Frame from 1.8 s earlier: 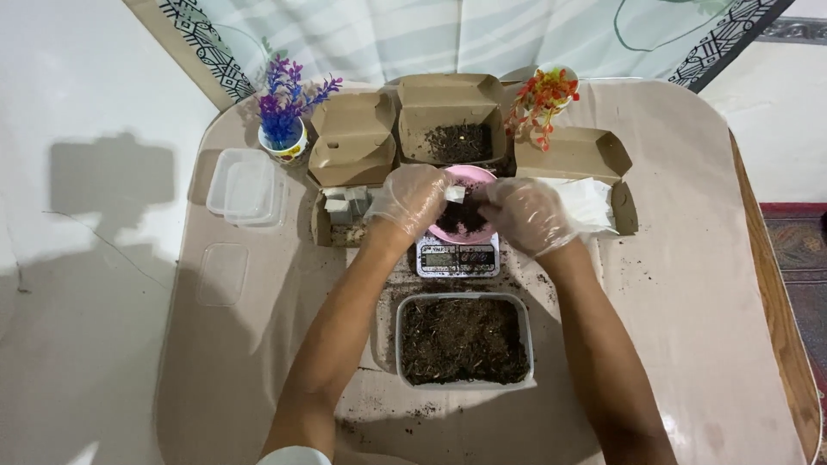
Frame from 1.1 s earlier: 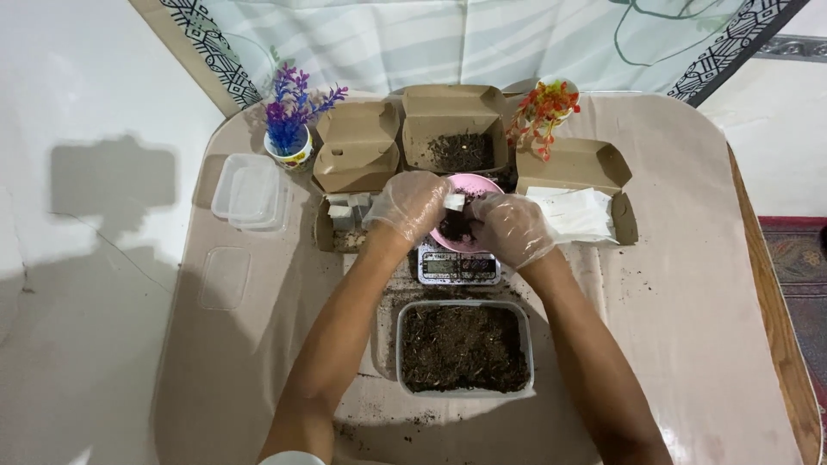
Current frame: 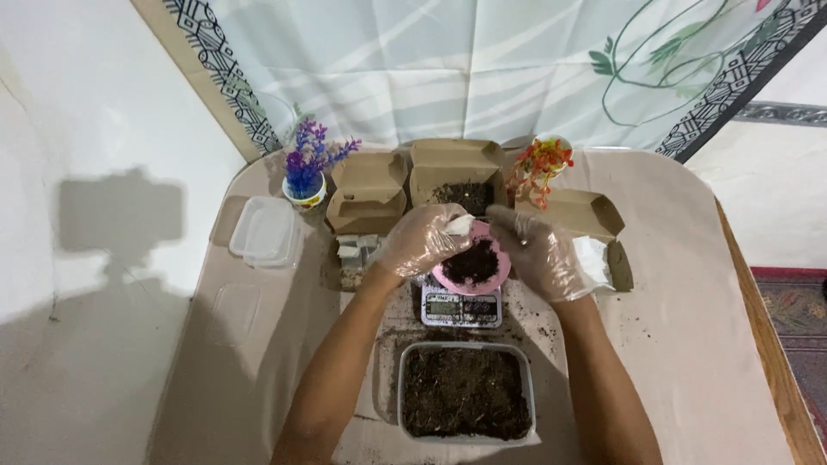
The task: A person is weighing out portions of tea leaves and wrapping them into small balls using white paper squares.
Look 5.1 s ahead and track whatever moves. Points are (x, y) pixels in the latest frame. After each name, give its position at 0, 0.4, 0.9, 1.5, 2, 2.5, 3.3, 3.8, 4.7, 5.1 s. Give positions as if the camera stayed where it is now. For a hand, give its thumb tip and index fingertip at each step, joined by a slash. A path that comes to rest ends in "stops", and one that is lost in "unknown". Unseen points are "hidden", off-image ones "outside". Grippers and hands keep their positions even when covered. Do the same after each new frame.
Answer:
white paper square: (459, 226) (449, 211) (435, 220) (467, 236) (553, 258) (566, 252) stops
left hand: (472, 234)/(467, 228) (469, 234)/(464, 237) (463, 235)/(454, 238) (485, 265)/(483, 241) (466, 259)/(461, 234) (470, 266)/(471, 257) (454, 242)/(460, 243) (455, 244)/(471, 241) (453, 253)/(448, 254) (457, 251)/(460, 240)
right hand: (484, 230)/(481, 210) (469, 236)/(466, 219) (481, 234)/(483, 198) (505, 246)/(500, 236) (581, 246)/(581, 253) (497, 270)/(501, 262) (488, 249)/(486, 243) (483, 262)/(476, 254) (478, 267)/(492, 262) (489, 232)/(491, 225)

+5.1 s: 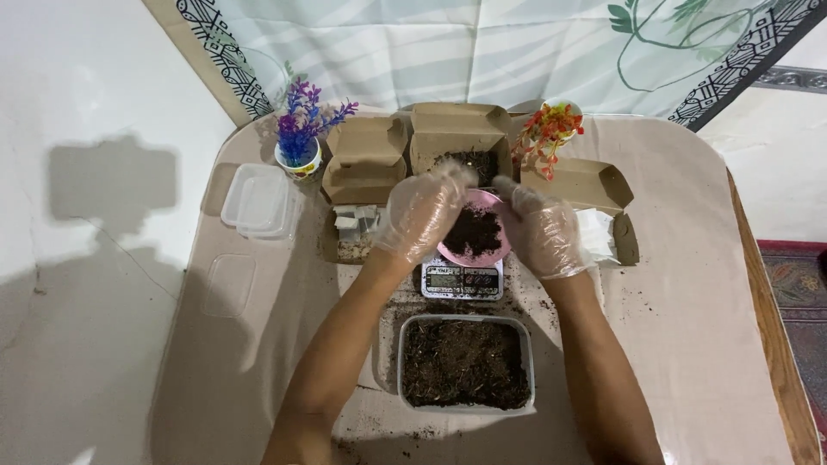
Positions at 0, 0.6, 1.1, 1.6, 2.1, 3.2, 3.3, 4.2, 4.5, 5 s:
left hand: (459, 224)/(461, 213) (437, 219)/(433, 221) (430, 221)/(431, 221) (428, 223)/(428, 225) (431, 223)/(430, 227) (430, 223)/(427, 228) (431, 223)/(428, 229) (434, 217)/(433, 225) stops
right hand: (492, 204)/(494, 197) (453, 250)/(458, 234) (482, 237)/(472, 230) (462, 245)/(471, 236) (467, 221)/(465, 211) (478, 213)/(470, 207) (477, 216)/(469, 209) (446, 239)/(451, 217) (450, 236)/(459, 230) (449, 234)/(458, 231)

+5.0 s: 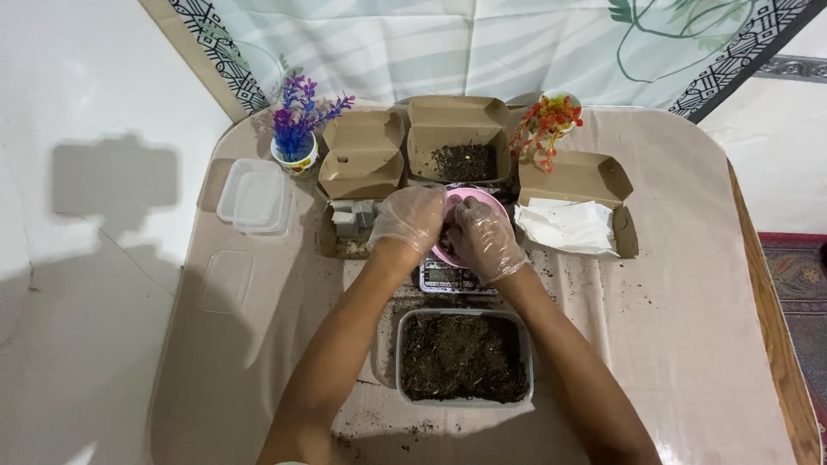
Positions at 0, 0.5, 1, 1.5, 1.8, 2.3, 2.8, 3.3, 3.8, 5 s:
left hand: (435, 210)/(435, 221) (447, 208)/(434, 217) (437, 215)/(432, 216) (432, 221)/(436, 216) (437, 221)/(441, 219) (434, 228)/(435, 224) (439, 204)/(435, 199) (437, 207)/(435, 205) (447, 231)/(437, 221) (450, 227)/(444, 227)
right hand: (448, 228)/(457, 225) (448, 238)/(448, 231) (449, 233)/(446, 226) (448, 231)/(447, 223) (447, 232)/(446, 224) (450, 232)/(449, 225) (466, 225)/(459, 217) (468, 226)/(464, 220) (459, 235)/(462, 209) (465, 241)/(479, 219)

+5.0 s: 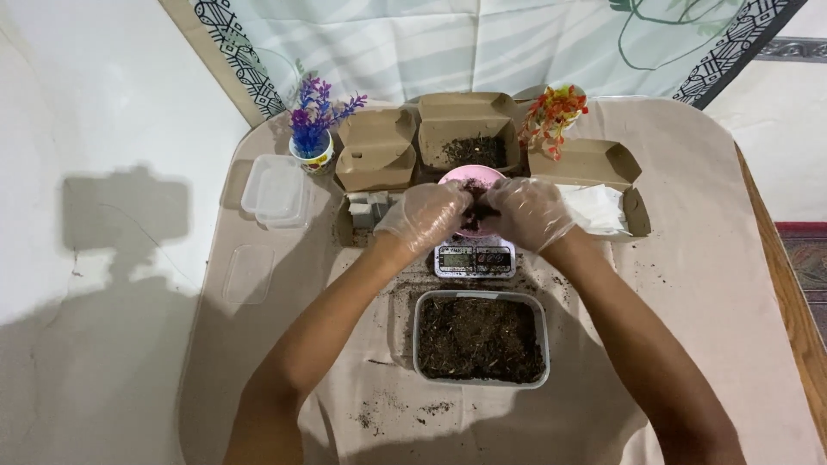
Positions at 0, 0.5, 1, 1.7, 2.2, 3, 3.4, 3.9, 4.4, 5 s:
right hand: (478, 223)/(491, 201) (482, 210)/(487, 209) (483, 216)/(487, 204) (481, 206)/(474, 198) (481, 195)/(483, 194) (483, 199)/(478, 193) (493, 190)/(496, 188) (479, 208)/(483, 207) (477, 188)/(488, 194) (478, 204)/(483, 199)

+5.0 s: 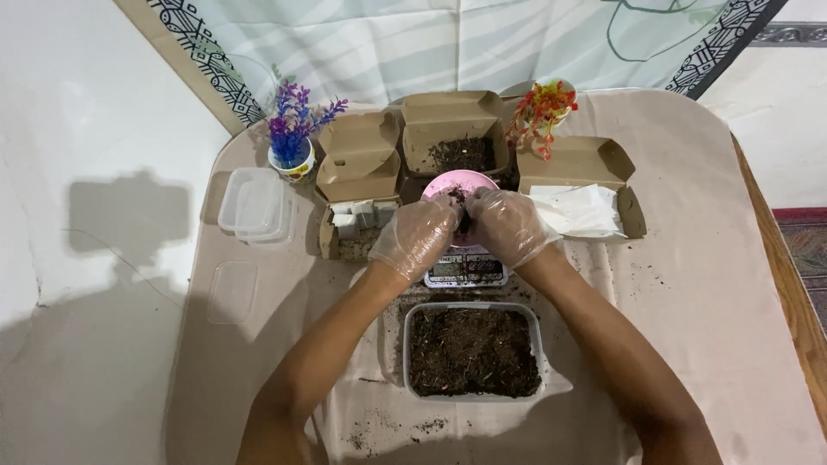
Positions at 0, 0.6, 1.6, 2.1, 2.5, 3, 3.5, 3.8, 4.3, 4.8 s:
right hand: (465, 210)/(469, 205) (463, 228)/(462, 215) (470, 214)/(475, 217) (473, 223)/(477, 214) (462, 211)/(469, 213) (473, 204)/(475, 205) (462, 222)/(469, 210) (464, 220)/(470, 222) (469, 210)/(476, 207) (462, 226)/(461, 213)

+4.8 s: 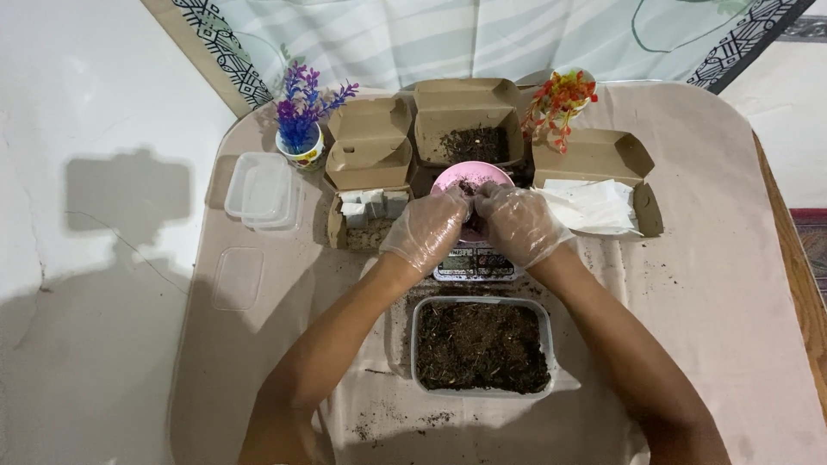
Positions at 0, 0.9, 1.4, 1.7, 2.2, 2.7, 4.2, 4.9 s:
right hand: (473, 220)/(473, 207) (471, 205)/(475, 198) (480, 208)/(477, 200) (478, 205)/(481, 198) (477, 201)/(481, 199) (483, 192)/(484, 195) (470, 205)/(481, 209) (477, 191)/(485, 197)

